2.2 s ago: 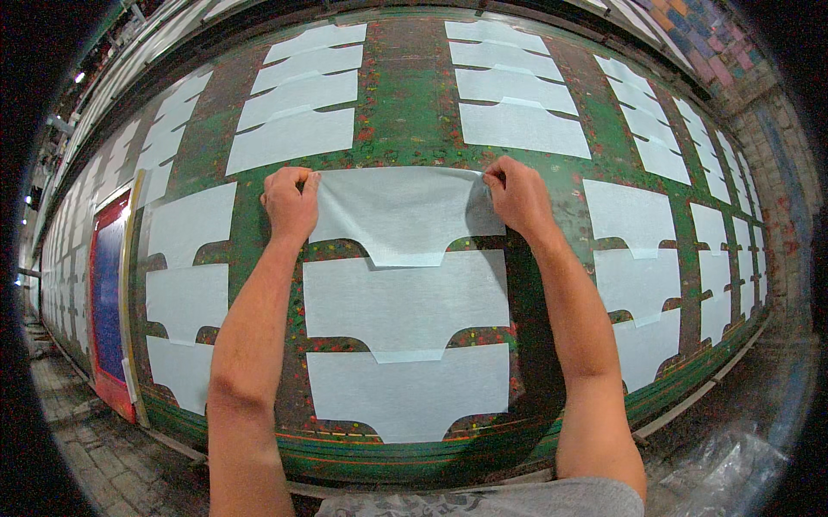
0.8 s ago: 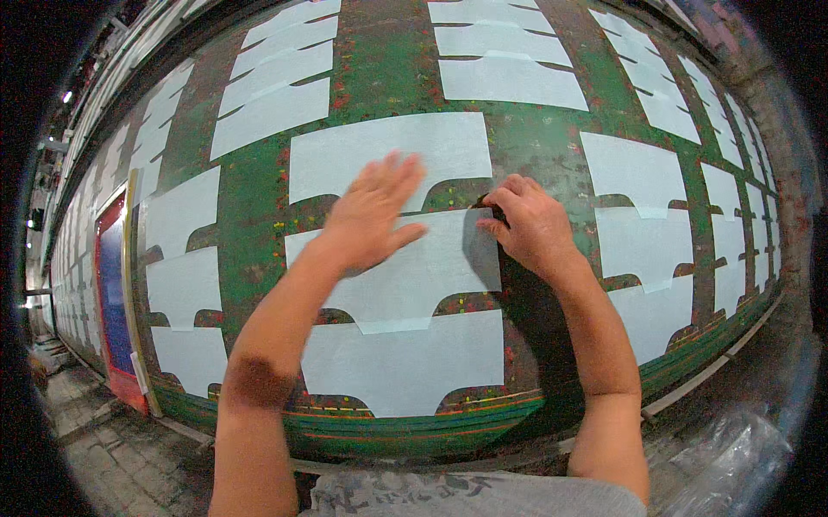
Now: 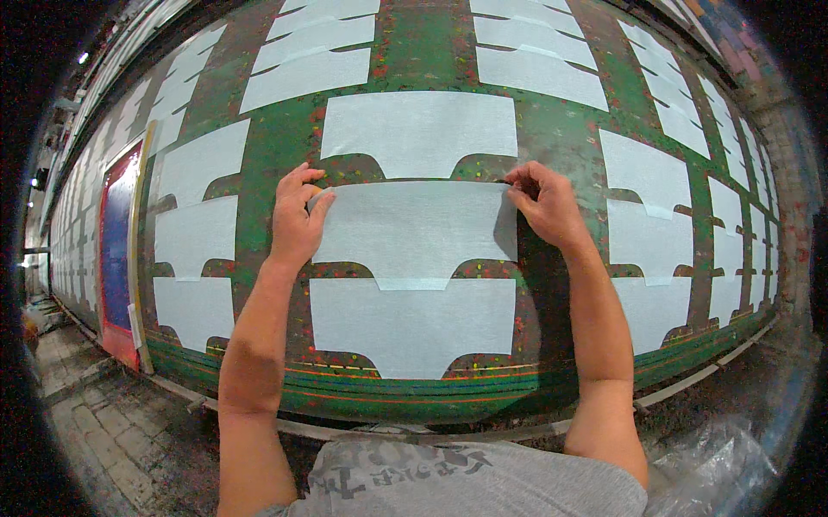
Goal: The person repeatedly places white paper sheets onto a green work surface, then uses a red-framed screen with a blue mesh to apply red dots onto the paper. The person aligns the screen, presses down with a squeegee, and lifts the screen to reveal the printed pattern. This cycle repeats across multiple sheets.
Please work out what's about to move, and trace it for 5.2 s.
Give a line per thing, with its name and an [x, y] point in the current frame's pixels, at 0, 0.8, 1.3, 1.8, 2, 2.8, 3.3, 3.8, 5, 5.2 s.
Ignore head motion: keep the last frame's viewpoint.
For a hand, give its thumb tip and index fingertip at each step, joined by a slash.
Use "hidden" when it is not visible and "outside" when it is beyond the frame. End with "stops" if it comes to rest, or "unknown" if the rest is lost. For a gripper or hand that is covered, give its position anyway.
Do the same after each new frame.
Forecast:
left hand: [331, 196]/[321, 200] [441, 258]/[408, 185] [465, 180]/[442, 119] [510, 150]/[472, 99] [550, 157]/[525, 99] [520, 400]/[542, 343] [316, 416]/[307, 381] [196, 426]/[190, 406] [104, 274]/[106, 273] [104, 270]/[108, 273]
right hand: [510, 190]/[512, 181] [506, 187]/[509, 173] [579, 169]/[580, 159] [559, 169]/[558, 160] [561, 167]/[560, 159] [571, 156]/[574, 145] [535, 188]/[534, 174] [279, 338]/[280, 330] [145, 327]/[155, 311] [137, 321]/[149, 302]

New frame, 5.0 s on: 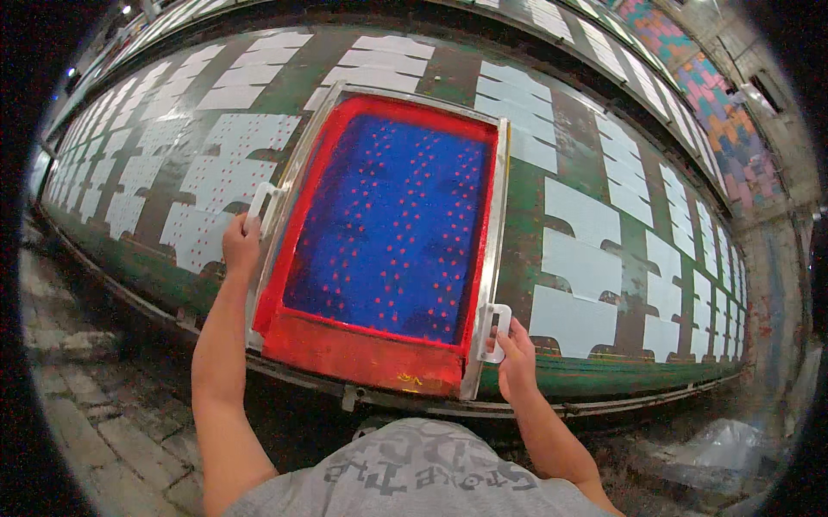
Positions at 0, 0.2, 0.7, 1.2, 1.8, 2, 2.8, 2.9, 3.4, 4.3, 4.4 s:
red-framed printing screen with blue mesh: [392, 230] [391, 224] [429, 221] [544, 253] [569, 269] [570, 268] [551, 270] [552, 271] [553, 277] [554, 268] [555, 269]
red-stained wooden squeegee: [362, 357] [362, 357] [362, 357] [362, 357] [362, 357] [362, 357] [550, 379] [557, 380] [569, 375] [575, 315] [576, 273]
left hand: [254, 221]/[249, 222] [257, 215]/[251, 224] [259, 197]/[265, 209] [394, 220]/[391, 231] [459, 250]/[449, 261] [457, 250]/[445, 260] [466, 233]/[450, 221] [471, 230]/[458, 214] [474, 231]/[467, 213] [471, 237]/[466, 219] [471, 241]/[466, 223]
right hand: [498, 333]/[501, 316] [501, 323]/[505, 305] [538, 317]/[548, 296] [616, 331]/[624, 316] [634, 345]/[636, 332] [633, 346]/[634, 333] [578, 402]/[575, 388] [584, 399]/[581, 385] [585, 380]/[575, 366] [585, 318]/[578, 304] [585, 276]/[579, 266]

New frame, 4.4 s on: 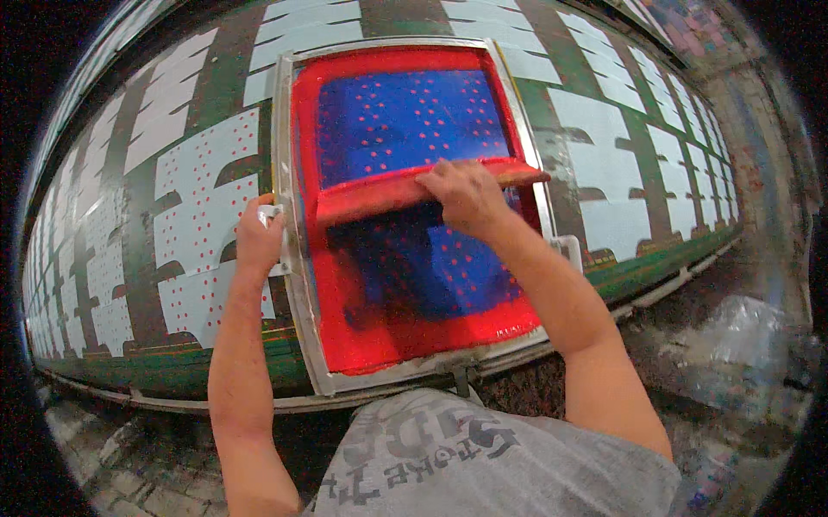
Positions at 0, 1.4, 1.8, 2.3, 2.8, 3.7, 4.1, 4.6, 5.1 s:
red-framed printing screen with blue mesh: [417, 191] [411, 199] [417, 207] [422, 203] [409, 191] [438, 199] [481, 179] [597, 189] [615, 189]
red-stained wooden squeegee: [430, 191] [410, 94] [438, 201] [453, 312] [439, 332] [450, 332] stops
left hand: [280, 216]/[270, 199] [273, 223]/[265, 203] [277, 207]/[265, 189] [273, 216]/[254, 207] [252, 230]/[241, 234] [245, 238]/[242, 248] [262, 207]/[260, 220] [458, 193]/[446, 197] [498, 192]/[488, 205]
right hand: [441, 192]/[428, 182] [428, 93]/[405, 87] [456, 209]/[438, 200] [465, 326]/[455, 316] [479, 368]/[456, 348] [562, 274]/[563, 246] [606, 256]/[605, 231] [653, 237]/[652, 225] [664, 242]/[662, 228]

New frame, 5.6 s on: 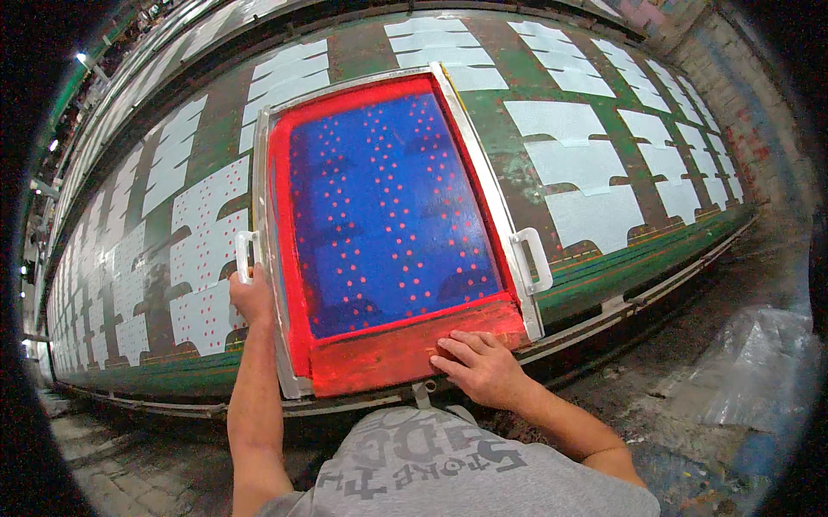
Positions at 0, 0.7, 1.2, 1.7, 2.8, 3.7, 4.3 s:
red-framed printing screen with blue mesh: [388, 217] [385, 225] [379, 217] [372, 215] [377, 221] [386, 229] [391, 219]
red-stained wooden squeegee: [419, 349] [437, 327] [430, 296] [384, 143] [381, 143] [436, 323] [422, 332]
left hand: [256, 265]/[250, 272] [266, 259]/[247, 247] [266, 263]/[246, 250] [263, 274]/[243, 259] [261, 277]/[240, 263] [262, 259]/[244, 246] [255, 254]/[237, 244]
right hand: [454, 375]/[439, 356] [437, 348]/[417, 330] [415, 304]/[396, 290] [380, 141]/[364, 136] [378, 132]/[362, 131] [428, 339]/[403, 328] [428, 371]/[407, 352]

